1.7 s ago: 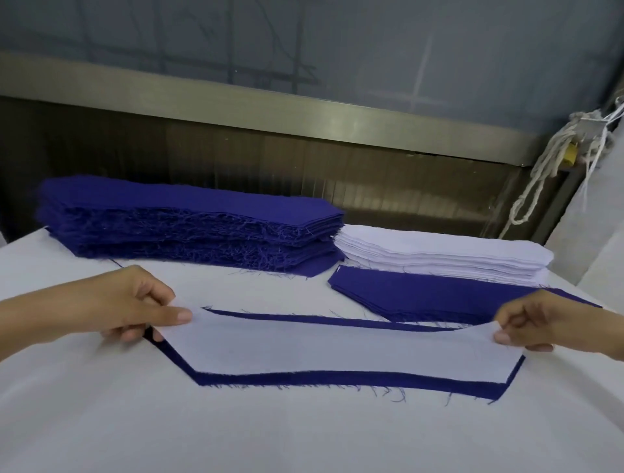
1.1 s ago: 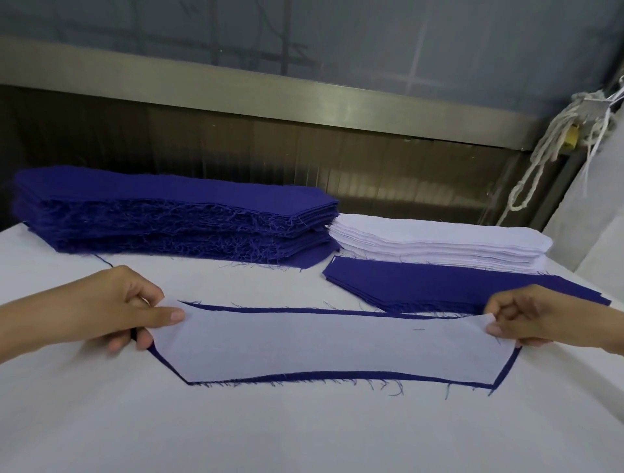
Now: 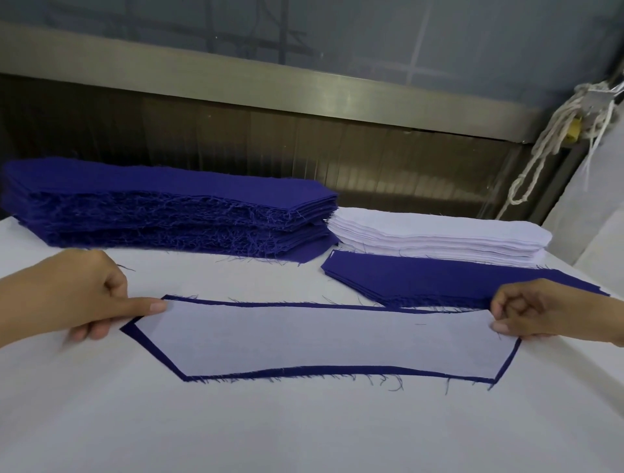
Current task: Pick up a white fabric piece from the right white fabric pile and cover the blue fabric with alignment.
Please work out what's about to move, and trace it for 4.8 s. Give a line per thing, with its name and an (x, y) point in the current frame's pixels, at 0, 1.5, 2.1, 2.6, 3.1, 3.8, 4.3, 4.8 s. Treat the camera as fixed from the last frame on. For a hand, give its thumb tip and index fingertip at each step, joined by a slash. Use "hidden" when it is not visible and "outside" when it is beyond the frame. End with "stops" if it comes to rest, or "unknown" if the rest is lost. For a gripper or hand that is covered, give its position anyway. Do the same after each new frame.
white fabric piece: (441, 226) (441, 226) (437, 227) (440, 224) (444, 221) (411, 221) (347, 290) (335, 336)
left hand: (163, 302)/(102, 330) (351, 207)/(354, 206) (362, 211)/(356, 211) (362, 214)/(358, 202) (368, 201)/(361, 199) (304, 185)/(300, 199) (207, 266)/(200, 285) (181, 299)/(168, 317)
right hand: (497, 330)/(494, 324) (537, 224)/(531, 228) (531, 224)/(530, 231) (545, 226)/(541, 223) (550, 221)/(545, 218) (533, 219)/(529, 219) (495, 280)/(506, 286) (492, 322)/(504, 325)

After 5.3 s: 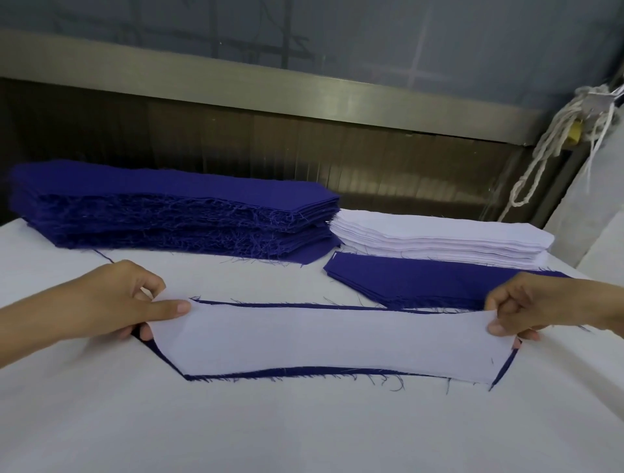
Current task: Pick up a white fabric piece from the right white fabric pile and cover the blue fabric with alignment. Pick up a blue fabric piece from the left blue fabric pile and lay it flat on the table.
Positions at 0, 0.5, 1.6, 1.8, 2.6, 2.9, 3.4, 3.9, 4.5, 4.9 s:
blue fabric piece: (180, 184) (180, 184) (180, 184) (180, 184) (191, 185) (192, 188) (200, 180) (188, 176) (179, 172) (195, 151)
left hand: (191, 305)/(144, 316) (193, 309)/(138, 310) (159, 190)/(150, 197) (186, 168)/(185, 168) (225, 185)/(225, 176) (225, 187)/(226, 173) (223, 188)/(227, 160) (204, 178)/(208, 158) (76, 151)/(82, 142) (73, 117)/(75, 114)
right hand: (487, 331)/(496, 334) (483, 332)/(497, 330) (417, 253)/(433, 271) (358, 209)/(365, 221) (308, 187)/(314, 177) (313, 185)/(316, 177) (313, 174)/(314, 172) (314, 171)/(316, 164) (323, 169)/(317, 164) (379, 152)/(379, 146)

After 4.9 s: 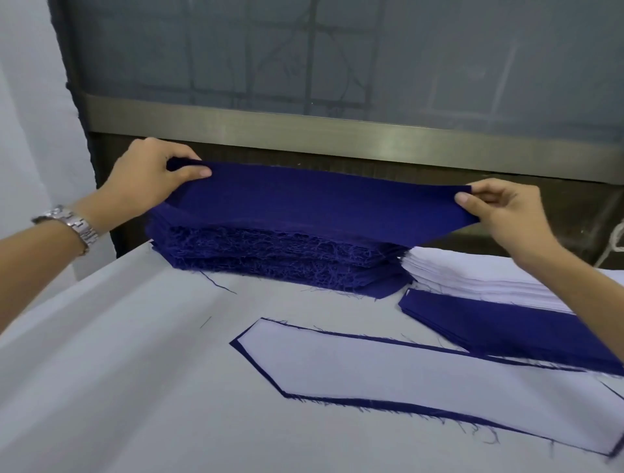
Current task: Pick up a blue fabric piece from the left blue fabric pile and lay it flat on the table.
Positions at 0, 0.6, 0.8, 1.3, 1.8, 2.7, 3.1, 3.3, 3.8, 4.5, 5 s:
blue fabric piece: (312, 200) (412, 304) (421, 350) (416, 377) (416, 378) (418, 378) (421, 378) (419, 379) (416, 379) (500, 294) (547, 323)
left hand: (207, 169)/(206, 166) (279, 261)/(278, 263) (277, 305)/(277, 307) (278, 328)/(257, 332) (274, 333)/(237, 336) (276, 335)/(235, 326) (285, 338)/(239, 339) (280, 342)/(254, 345) (277, 333)/(282, 331) (361, 272)/(352, 283) (423, 291)/(417, 298)
right hand: (459, 194)/(461, 190) (600, 330)/(596, 325) (599, 362)/(608, 362) (591, 377)/(598, 378) (589, 381)/(600, 378) (600, 391)/(593, 379) (595, 394)/(596, 391) (582, 394)/(585, 384) (600, 386)/(565, 367) outside outside

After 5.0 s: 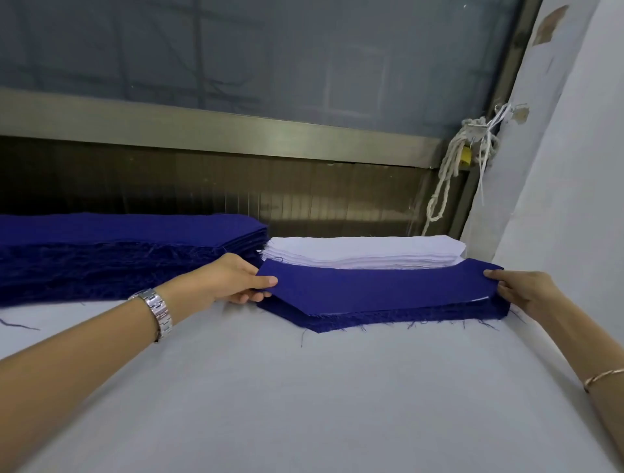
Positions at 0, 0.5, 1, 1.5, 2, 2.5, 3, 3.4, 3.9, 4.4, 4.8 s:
blue fabric piece: (112, 228) (112, 228) (112, 228) (112, 228) (112, 228) (112, 228) (112, 228) (96, 229) (108, 223) (102, 218) (132, 205)
left hand: (277, 281)/(271, 290) (277, 287)/(269, 299) (276, 286)/(264, 299) (277, 289)/(257, 300) (245, 264)/(228, 278) (121, 217)/(121, 214) (65, 218)/(67, 214) (80, 221)/(83, 210) (81, 223)/(97, 194) (32, 208)/(38, 192) outside
right hand: (483, 273)/(494, 280) (484, 286)/(493, 294) (489, 284)/(493, 288) (484, 285)/(495, 283) (478, 271)/(489, 256) (312, 225)/(307, 222) (231, 215)/(247, 228) (233, 217)/(245, 215) (240, 210)/(241, 204) (243, 203)/(242, 201) (297, 190)/(297, 182)

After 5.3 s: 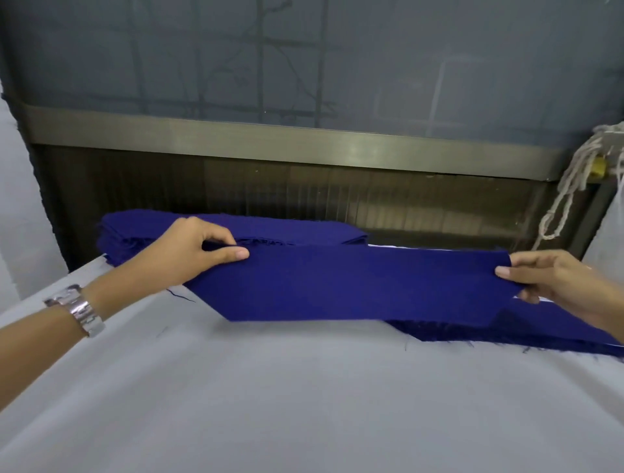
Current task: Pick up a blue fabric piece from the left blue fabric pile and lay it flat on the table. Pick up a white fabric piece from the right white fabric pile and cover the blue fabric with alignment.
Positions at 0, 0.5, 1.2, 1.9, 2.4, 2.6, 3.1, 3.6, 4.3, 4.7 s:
blue fabric piece: (351, 283) (374, 366) (384, 375) (374, 387) stops
white fabric piece: (471, 261) (471, 261) (471, 261) (471, 261) (471, 261) (471, 261) (470, 259) (470, 260) (473, 257) (475, 245)
left hand: (244, 252)/(248, 255) (256, 323)/(242, 336) (247, 332)/(211, 328) (254, 303)/(241, 297) (366, 253)/(365, 238) (390, 238)/(391, 228) (378, 241)/(375, 250) (387, 251)/(382, 244) (387, 250)/(385, 242) (393, 217)/(387, 220)
right hand: (498, 276)/(495, 284) (515, 346)/(538, 346) (517, 364)/(534, 354) (544, 325)/(573, 338) (566, 259)/(561, 264) (570, 260)/(565, 270) (571, 259)/(583, 268) (565, 263)/(570, 257) (579, 262)/(574, 260) (592, 254)/(588, 248)

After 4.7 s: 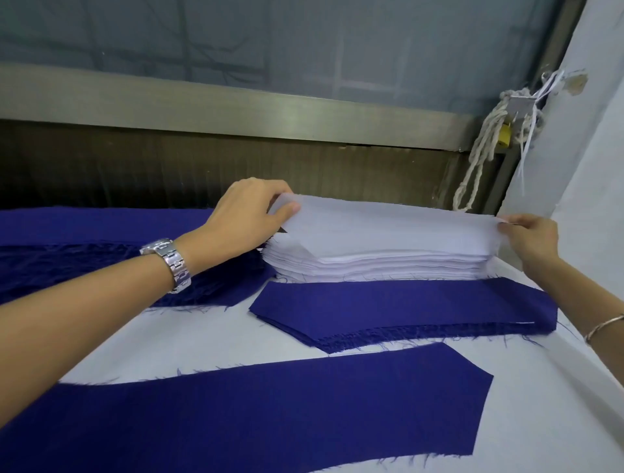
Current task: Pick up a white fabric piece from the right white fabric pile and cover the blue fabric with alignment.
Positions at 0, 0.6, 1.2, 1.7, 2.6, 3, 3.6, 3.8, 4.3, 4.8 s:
white fabric piece: (388, 228) (308, 255) (253, 399) (261, 413) (260, 412) (263, 408) stops
left hand: (295, 199)/(290, 204) (154, 242)/(157, 249) (10, 399)/(20, 407) (34, 412)/(3, 413) (18, 423)/(4, 423) (14, 404)/outside (244, 246)/(240, 247) (289, 222)/(289, 222) (303, 230)/(294, 233) (301, 237)/(295, 234)
right hand: (500, 226)/(497, 220) (454, 230)/(456, 230) (443, 354)/(465, 349) (439, 366)/(448, 366) (444, 368)/(460, 357) (453, 366)/(469, 359) (456, 246)/(455, 253) (478, 237)/(475, 245) (481, 233)/(484, 241) (489, 237)/(494, 222)

